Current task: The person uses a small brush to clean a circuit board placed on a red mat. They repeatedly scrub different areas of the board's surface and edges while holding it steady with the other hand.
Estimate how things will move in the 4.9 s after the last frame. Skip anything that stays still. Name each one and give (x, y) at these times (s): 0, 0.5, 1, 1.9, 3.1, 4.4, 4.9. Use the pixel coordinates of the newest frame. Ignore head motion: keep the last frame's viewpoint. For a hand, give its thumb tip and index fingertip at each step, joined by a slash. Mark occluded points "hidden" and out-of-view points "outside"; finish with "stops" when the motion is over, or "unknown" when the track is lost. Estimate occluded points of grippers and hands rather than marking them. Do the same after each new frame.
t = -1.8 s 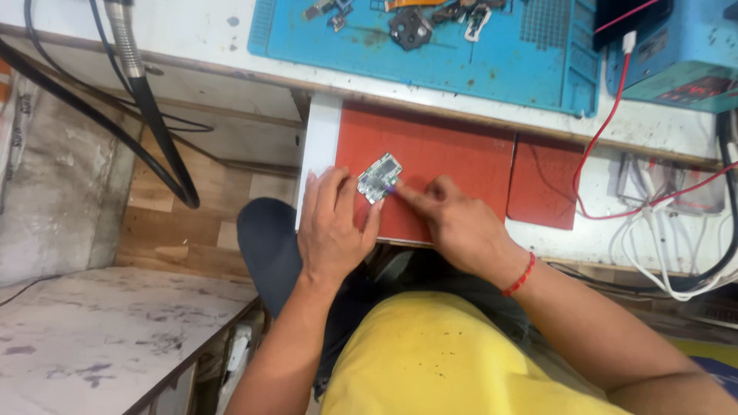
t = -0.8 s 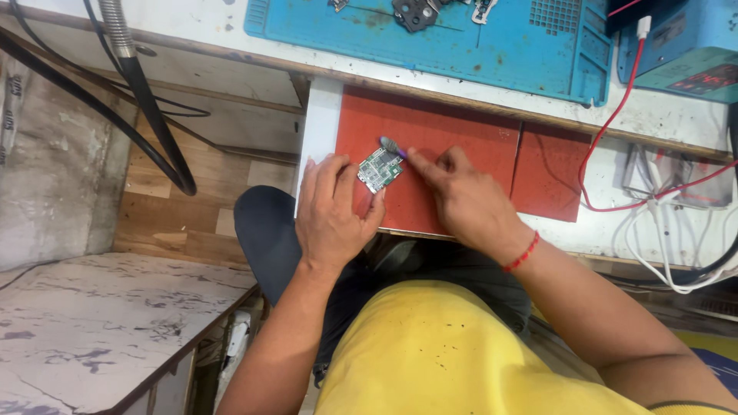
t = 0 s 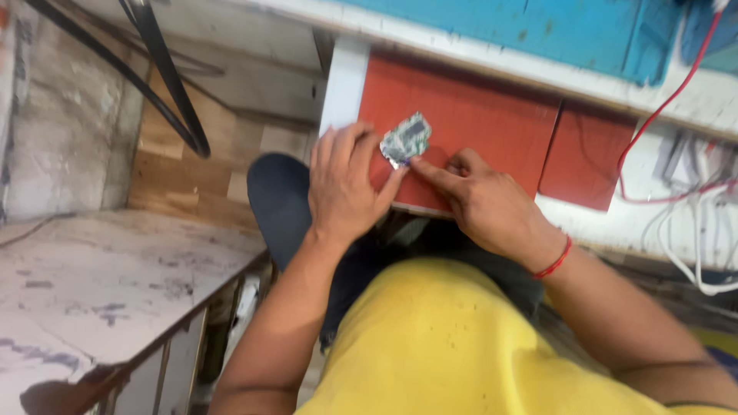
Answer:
purple and teal toothbrush: (407, 163) (410, 164) (411, 160) (369, 191) (385, 176) (398, 178) (393, 168)
left hand: (401, 171)/(379, 140) (404, 170)/(380, 140) (401, 174)/(379, 135) (370, 177)/(395, 184) (373, 206)/(381, 189) (384, 215)/(390, 187) (374, 203)/(387, 171)
right hand: (446, 196)/(416, 160) (448, 196)/(418, 159) (456, 188)/(420, 155) (417, 224)/(408, 178) (437, 146)/(425, 130) (422, 168)/(421, 129) (434, 158)/(429, 130)

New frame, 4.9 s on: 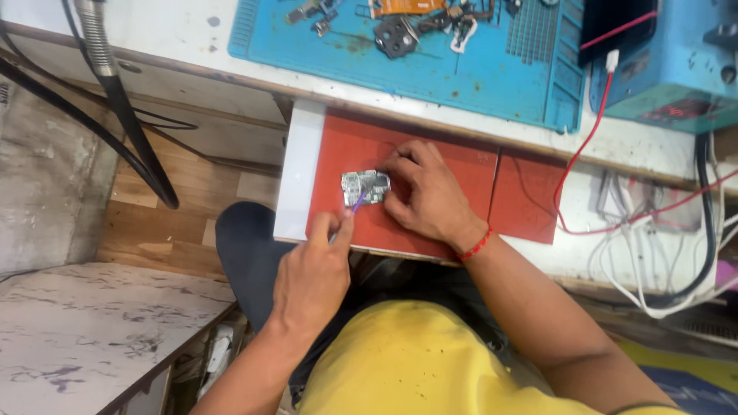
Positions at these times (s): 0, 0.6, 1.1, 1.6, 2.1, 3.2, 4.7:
purple and teal toothbrush: (355, 207) (345, 227) (338, 204) (348, 199) (350, 196) (348, 214) (340, 213)
left hand: (339, 241)/(350, 210) (336, 268)/(341, 235) (326, 243)/(332, 210) (334, 236)/(340, 204) (338, 232)/(344, 203) (330, 250)/(343, 220) (327, 245)/(336, 217)
right hand: (394, 196)/(387, 171) (388, 213)/(380, 172) (387, 209)/(380, 175) stops

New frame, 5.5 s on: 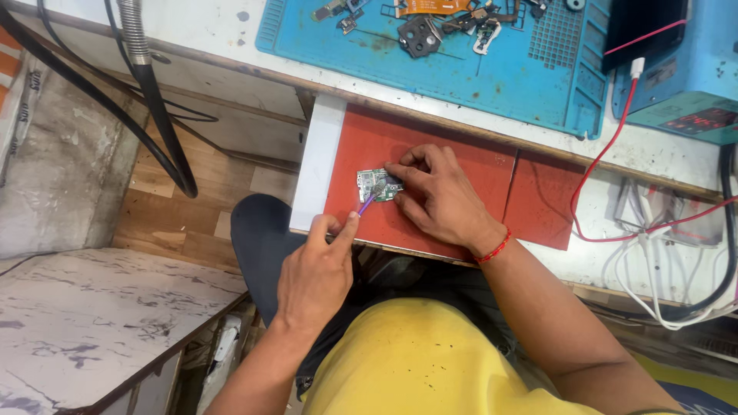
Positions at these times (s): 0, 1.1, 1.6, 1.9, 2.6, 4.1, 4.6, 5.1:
purple and teal toothbrush: (362, 210) (358, 205) (374, 209) (356, 196) (351, 208) (341, 196) (342, 192) (353, 196)
left hand: (350, 244)/(359, 215) (342, 240)/(353, 212) (354, 242)/(370, 213) (340, 232)/(347, 207) (337, 239)/(345, 214) (330, 226)/(337, 203) (328, 228)/(336, 199) (336, 229)/(346, 201)

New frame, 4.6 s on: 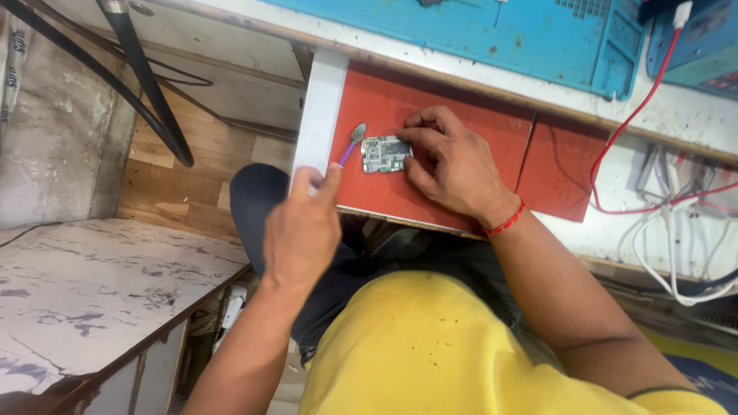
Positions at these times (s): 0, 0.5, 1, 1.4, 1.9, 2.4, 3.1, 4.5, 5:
purple and teal toothbrush: (344, 159) (355, 163) (372, 181) (353, 167) (359, 178) (362, 181) (360, 160) (374, 197) (384, 195)
left hand: (329, 197)/(337, 167) (337, 199)/(348, 169) (345, 219)/(364, 189) (336, 203)/(347, 173) (336, 212)/(353, 182) (339, 221)/(355, 188) (332, 197)/(347, 167) (346, 236)/(365, 203) (372, 204)/(385, 195)
right hand: (409, 162)/(402, 135) (406, 159)/(398, 134) (407, 158)/(400, 131) (408, 160)/(400, 133) (408, 159)/(400, 132) (407, 159)/(399, 134) (405, 163)/(397, 136) (406, 166)/(395, 138) (376, 227)/(382, 199)

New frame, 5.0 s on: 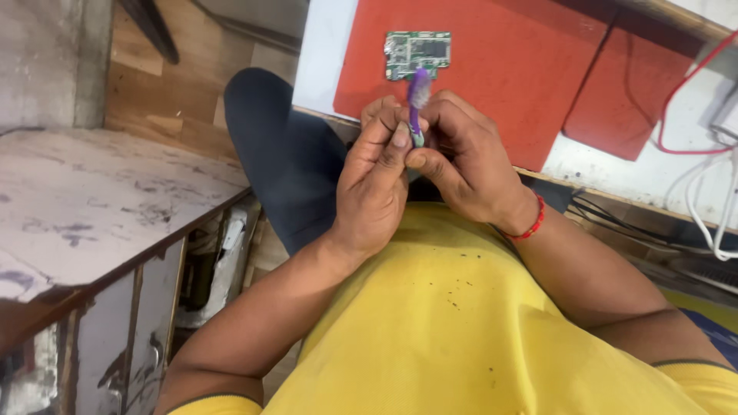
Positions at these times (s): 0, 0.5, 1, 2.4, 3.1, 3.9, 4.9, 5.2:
purple and teal toothbrush: (414, 119) (484, 81) (428, 92) (419, 92) (404, 103) (411, 109) (423, 124) (417, 78)
small green circuit board: (417, 54) (411, 73) (418, 68) (390, 85) (392, 89) (393, 86) (395, 94) (393, 86)
left hand: (401, 129)/(415, 119) (412, 98)/(390, 40) (429, 102)/(387, 68) (391, 124)/(368, 93) (391, 126)/(358, 102) (393, 123)/(357, 102) (394, 124)/(352, 86) (392, 127)/(355, 94)
right hand: (403, 155)/(410, 125) (511, 116)/(498, 80) (479, 136)/(447, 86) (466, 138)/(430, 99) (454, 129)/(418, 88) (468, 137)/(430, 98) (468, 147)/(425, 103) (456, 129)/(414, 92)

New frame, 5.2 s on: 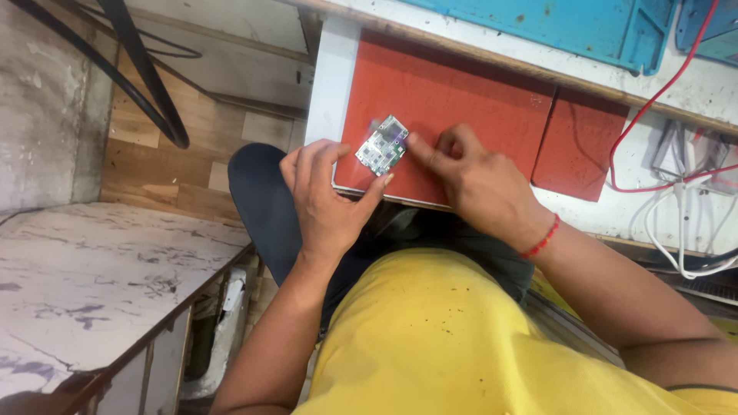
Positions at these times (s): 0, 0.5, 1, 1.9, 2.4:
purple and teal toothbrush: (404, 136) (388, 175) (408, 148) (409, 137) (407, 138)
right hand: (442, 179)/(402, 148) (447, 191)/(404, 154) (452, 179)/(416, 144) (446, 172)/(415, 136) (448, 188)/(408, 149)

